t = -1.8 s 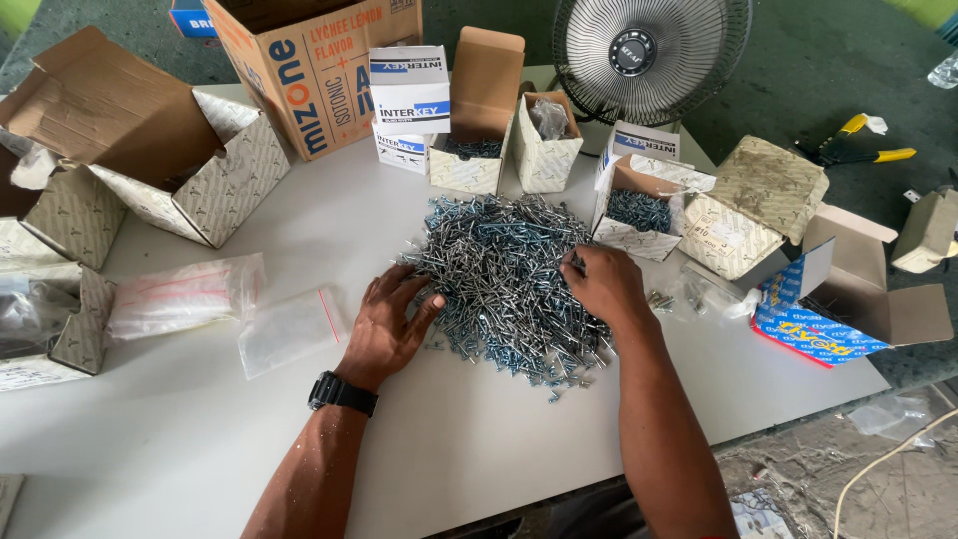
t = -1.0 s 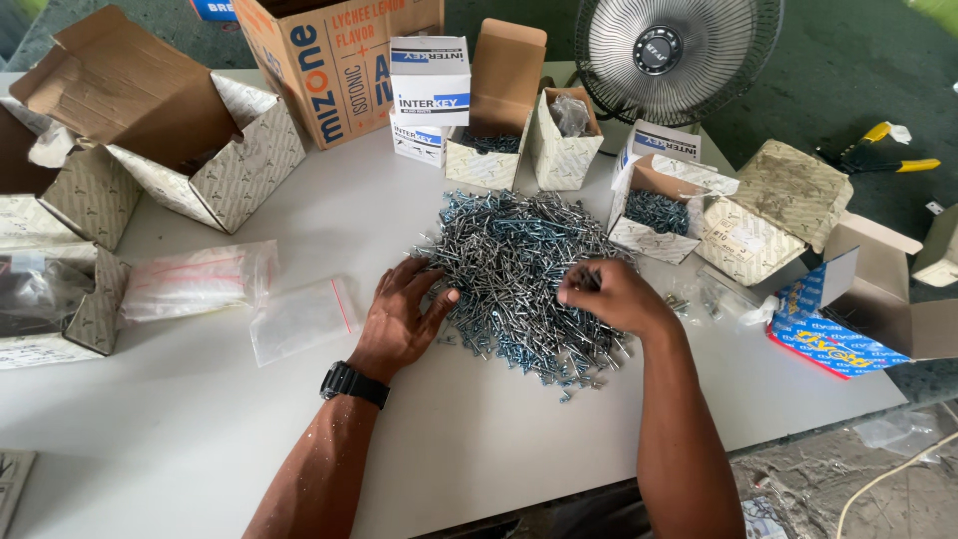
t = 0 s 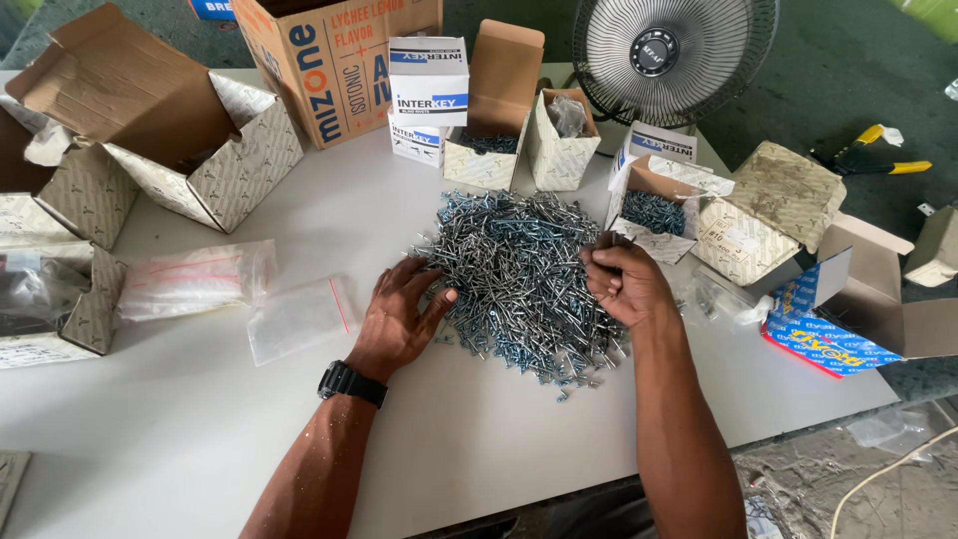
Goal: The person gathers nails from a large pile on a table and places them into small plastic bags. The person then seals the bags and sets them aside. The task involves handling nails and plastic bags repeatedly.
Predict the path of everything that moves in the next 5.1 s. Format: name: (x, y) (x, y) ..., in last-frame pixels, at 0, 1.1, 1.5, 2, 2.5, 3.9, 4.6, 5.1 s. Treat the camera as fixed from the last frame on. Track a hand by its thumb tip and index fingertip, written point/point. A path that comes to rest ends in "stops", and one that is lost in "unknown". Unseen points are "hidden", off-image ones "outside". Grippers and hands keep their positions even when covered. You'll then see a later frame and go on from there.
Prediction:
bunch of dark nails: (609, 255) (561, 269) (595, 267) (606, 263) (608, 236) (542, 200) (534, 210) (514, 212)
left hand: (455, 290)/(443, 273) (457, 290)/(446, 274) (460, 290)/(445, 272) (459, 289)/(446, 270) (460, 296)/(446, 274) (442, 247)/(441, 229) stops
right hand: (595, 257)/(597, 248) (537, 266)/(560, 286) (593, 241)/(589, 251) (613, 236)/(598, 219) (586, 245)/(586, 244) (525, 214)/(526, 210) (521, 183)/(524, 193) (500, 231)/(502, 226)

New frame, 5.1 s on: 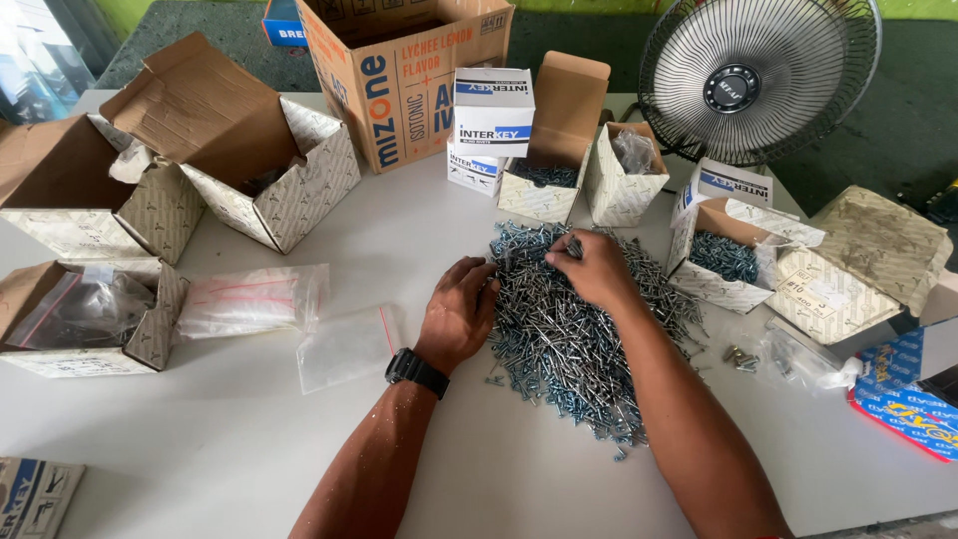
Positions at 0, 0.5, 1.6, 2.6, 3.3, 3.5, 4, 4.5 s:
bunch of dark nails: (572, 249) (552, 249) (523, 281) (522, 269) (519, 260) (520, 258) (513, 259) (496, 266)
left hand: (499, 281)/(498, 265) (501, 283)/(499, 265) (509, 280)/(502, 276) (520, 293)/(518, 275) (521, 286)/(510, 273) (519, 286)/(508, 271) (527, 289)/(503, 275) (510, 282)/(501, 284)
right hand: (556, 267)/(557, 262) (541, 251)/(543, 231) (512, 302)/(503, 294) (518, 262)/(507, 244) (534, 270)/(501, 235) (528, 278)/(499, 233) (522, 273)/(499, 235) (507, 272)/(486, 246)

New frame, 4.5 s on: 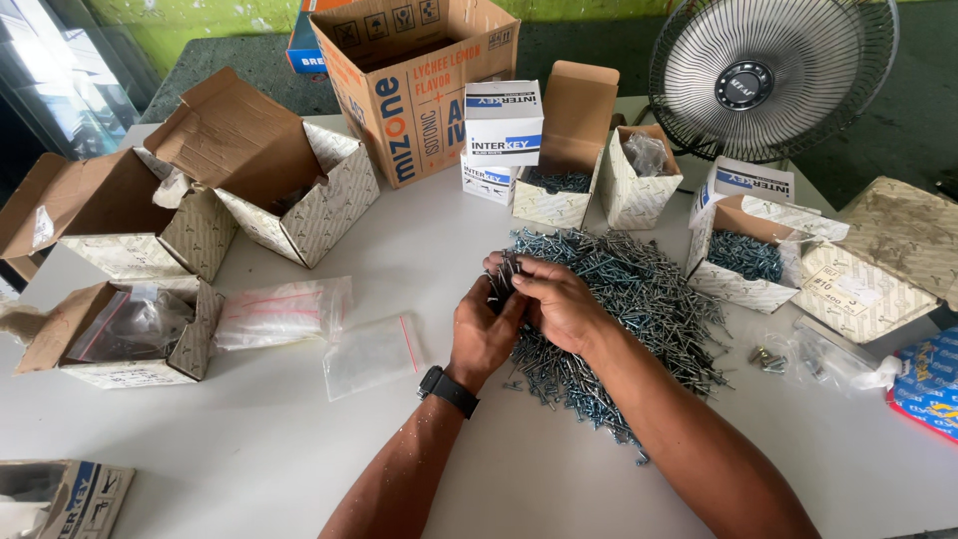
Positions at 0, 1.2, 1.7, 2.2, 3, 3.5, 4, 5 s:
bunch of dark nails: (506, 275) (480, 277) (486, 281) (493, 282) (516, 282) (502, 290) (515, 282) (507, 279)
left hand: (520, 290)/(512, 293) (494, 276)/(501, 284) (505, 278)/(510, 290) (516, 292)/(517, 288) (531, 297)/(533, 304) (521, 293)/(531, 294) (521, 291)/(528, 271) (500, 278)/(516, 282)
right hand: (517, 281)/(496, 256) (531, 257)/(531, 250) (517, 295)/(507, 272) (535, 261)/(531, 260) (511, 286)/(512, 269) (562, 232)/(551, 241) (510, 283)/(509, 276) (544, 248)/(542, 258)

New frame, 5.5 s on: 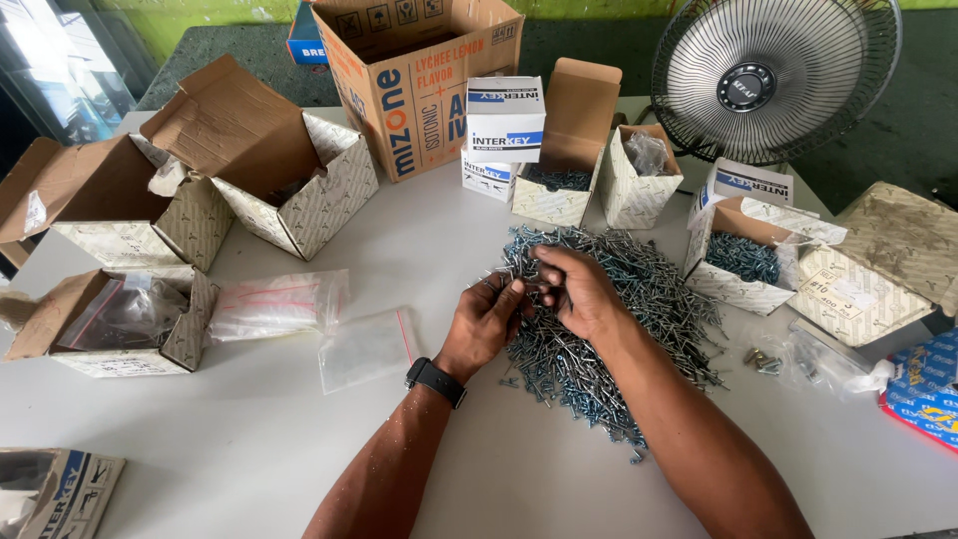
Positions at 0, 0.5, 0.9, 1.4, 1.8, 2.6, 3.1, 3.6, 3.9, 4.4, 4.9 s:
bunch of dark nails: (521, 283) (514, 276) (533, 279) (579, 275) (543, 278) (542, 268) (537, 277) (540, 273) (556, 277) (602, 263) (598, 271)
left hand: (518, 282)/(531, 296) (513, 279)/(522, 296) (535, 304)/(537, 315) (543, 310)/(545, 315) (539, 292)/(541, 298) (528, 301)/(539, 304) (530, 296)/(522, 315) (528, 303)/(529, 303) (523, 284)/(529, 282) (507, 290)/(517, 258) (515, 297)/(532, 272)
right hand: (540, 248)/(542, 256) (521, 269)/(527, 277) (540, 247)/(537, 271) (607, 225)/(586, 243) (555, 235)/(541, 256) (529, 267)/(524, 265) (501, 286)/(510, 277) (511, 275)/(517, 272) (541, 248)/(542, 256) (606, 228)/(600, 232) (610, 215)/(595, 228)

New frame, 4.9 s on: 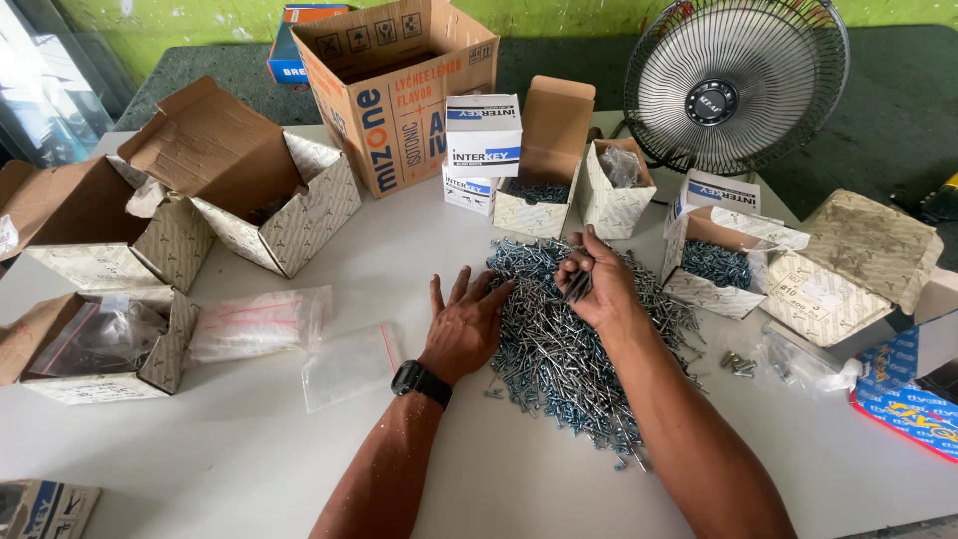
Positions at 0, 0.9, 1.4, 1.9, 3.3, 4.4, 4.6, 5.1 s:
bunch of dark nails: (578, 281) (576, 263) (530, 281) (516, 278) (567, 280) (582, 279) (582, 281) (609, 271)
left hand: (498, 309)/(514, 284) (477, 283)/(470, 271) (486, 284)/(476, 288) (498, 290)/(492, 292) (482, 295)/(479, 287) (472, 291)/(473, 284) (473, 292)/(472, 285) (485, 299)/(485, 291)
right hand: (588, 226)/(573, 240) (563, 280)/(563, 275) (509, 290)/(503, 288) (504, 292)/(498, 283) (565, 289)/(559, 284) (576, 298)/(572, 294) (577, 297)/(577, 292) (591, 253)/(586, 260)

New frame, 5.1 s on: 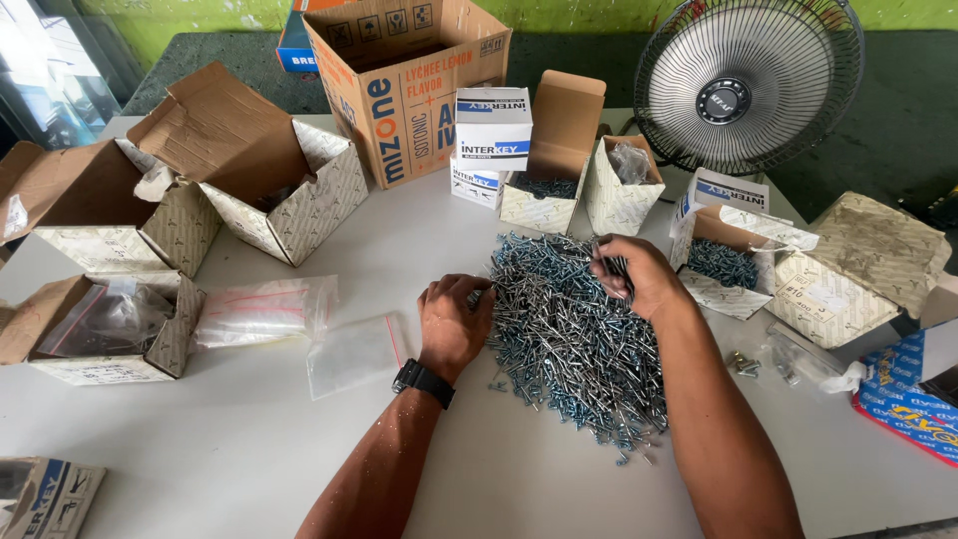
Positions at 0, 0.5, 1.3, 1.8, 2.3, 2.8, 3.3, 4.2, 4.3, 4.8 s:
bunch of dark nails: (615, 268) (617, 274) (589, 267) (570, 263) (537, 296) (531, 295) (528, 290) (524, 290) stops
left hand: (491, 293)/(491, 284) (490, 291)/(490, 285) (487, 290)/(485, 282) (508, 283)/(506, 273) (510, 294)/(514, 290) (508, 288)/(498, 291) (518, 297)/(502, 302) (522, 299)/(511, 297) (519, 301)/(512, 298) (500, 290)/(502, 289)
right hand: (599, 249)/(592, 256) (598, 256)/(587, 254) (560, 288)/(593, 304) (549, 270)/(543, 270) (529, 282)/(511, 270) (524, 286)/(512, 263) (517, 283)/(514, 253) (511, 293)/(499, 260) (511, 293)/(500, 262) (520, 286)/(512, 260)

